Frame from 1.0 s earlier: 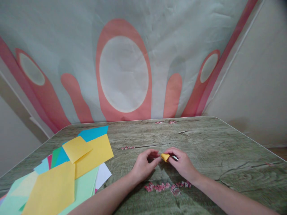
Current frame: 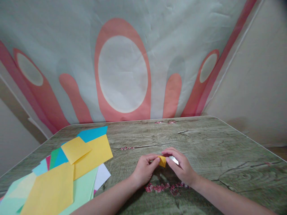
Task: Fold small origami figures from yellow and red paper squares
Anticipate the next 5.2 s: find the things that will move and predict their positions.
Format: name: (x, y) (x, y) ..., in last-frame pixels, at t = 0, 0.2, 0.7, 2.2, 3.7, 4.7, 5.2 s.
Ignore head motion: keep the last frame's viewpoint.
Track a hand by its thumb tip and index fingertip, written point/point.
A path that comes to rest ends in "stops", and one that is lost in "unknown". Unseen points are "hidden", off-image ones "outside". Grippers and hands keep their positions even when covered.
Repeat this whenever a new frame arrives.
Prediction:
left hand: (162, 158)/(166, 159) (161, 159)/(164, 159) (161, 160)/(161, 157) (163, 162)/(162, 156) (161, 159)/(160, 163) (158, 163)/(156, 166) (159, 164)/(158, 161)
right hand: (167, 159)/(163, 155) (164, 159)/(161, 158) (163, 160)/(162, 163) (165, 156)/(164, 157) (167, 156)/(162, 159) (165, 163)/(160, 165) (165, 163)/(164, 167)

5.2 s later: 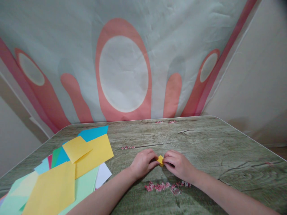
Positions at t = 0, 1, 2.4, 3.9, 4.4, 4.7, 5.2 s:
left hand: (160, 164)/(159, 161) (160, 157)/(156, 159) (158, 164)/(162, 159) (161, 164)/(161, 161) (160, 161)/(160, 159) (161, 159)/(160, 160) (159, 163)/(160, 161)
right hand: (165, 163)/(164, 167) (166, 157)/(167, 160) (165, 162)/(163, 161) (164, 157)/(166, 160) (162, 159)/(163, 160) (162, 162)/(162, 161) (165, 160)/(166, 162)

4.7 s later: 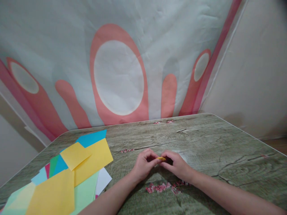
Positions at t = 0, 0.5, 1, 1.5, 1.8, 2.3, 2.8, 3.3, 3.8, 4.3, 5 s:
right hand: (161, 163)/(161, 162) (165, 160)/(165, 163) (163, 161)/(165, 164) (163, 161)/(164, 164) (163, 159)/(164, 162) (164, 157)/(164, 160) stops

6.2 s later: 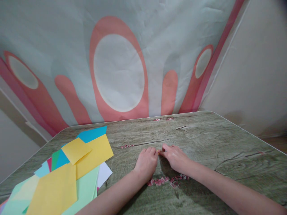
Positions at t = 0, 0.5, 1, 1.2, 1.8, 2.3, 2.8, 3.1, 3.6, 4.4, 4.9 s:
small yellow folded paper figure: (159, 152) (158, 152) (158, 152) (157, 151) (159, 154) (159, 152) (159, 151) (159, 152) (159, 146) (158, 145) (160, 148)
left hand: (155, 157)/(158, 155) (156, 160)/(158, 157) (157, 155)/(157, 155) (157, 153)/(157, 153) (159, 154)/(158, 156) (158, 154)/(159, 154) (158, 152)/(157, 154) (157, 150)/(158, 154) (162, 151)/(163, 147) (159, 148)/(160, 139) (159, 152)/(162, 140)
right hand: (163, 154)/(161, 156) (163, 154)/(160, 153) (162, 152)/(162, 154) (162, 152)/(161, 152) (163, 154)/(164, 158) (161, 154)/(163, 159) (162, 153)/(161, 157) (162, 153)/(166, 161) (163, 149)/(158, 148) (163, 150)/(160, 146) (164, 151)/(161, 146)

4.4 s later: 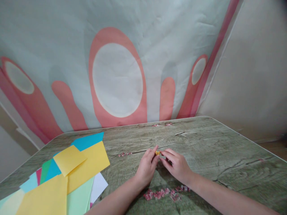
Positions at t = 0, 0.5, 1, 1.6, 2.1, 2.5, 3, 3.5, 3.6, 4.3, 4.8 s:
small yellow folded paper figure: (158, 153) (160, 156) (162, 157) (161, 156) (163, 158) (163, 156) (162, 157) (159, 159) (159, 159) (161, 162) (164, 164)
left hand: (158, 156)/(160, 146) (159, 161)/(162, 147) (161, 163)/(162, 150) (159, 162)/(161, 152) (160, 161)/(165, 156) (164, 161)/(162, 155) (167, 164)/(162, 157) (165, 161)/(161, 161) (165, 162)/(161, 162) (159, 158)/(160, 158) (164, 167)/(167, 162)
right hand: (163, 159)/(159, 154) (164, 159)/(160, 154) (165, 161)/(160, 157) (164, 162)/(159, 157) (165, 160)/(160, 156) (165, 158)/(159, 156) (164, 161)/(159, 153) (163, 161)/(159, 162) (163, 161)/(159, 162) (163, 159)/(160, 159) (170, 159)/(167, 160)

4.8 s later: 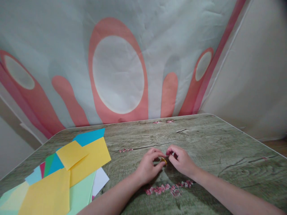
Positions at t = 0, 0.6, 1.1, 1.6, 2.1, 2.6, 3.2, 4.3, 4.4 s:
small yellow folded paper figure: (164, 161) (162, 159) (160, 160) (158, 159) (158, 159) (159, 158) (160, 159) (159, 154) (159, 155)
left hand: (165, 164)/(167, 159) (161, 158)/(164, 158) (158, 159)/(160, 159) (156, 158)/(157, 155) (154, 158)/(157, 157) (156, 157)/(157, 158) (158, 158)/(159, 160) (161, 159)/(158, 150) (161, 160)/(158, 150)
right hand: (171, 156)/(168, 157) (164, 157)/(162, 158) (162, 157)/(162, 160) (164, 159)/(160, 159) (163, 160)/(161, 161) (164, 158)/(163, 162) (164, 158)/(162, 161) (164, 158)/(162, 151) (163, 160)/(162, 152)

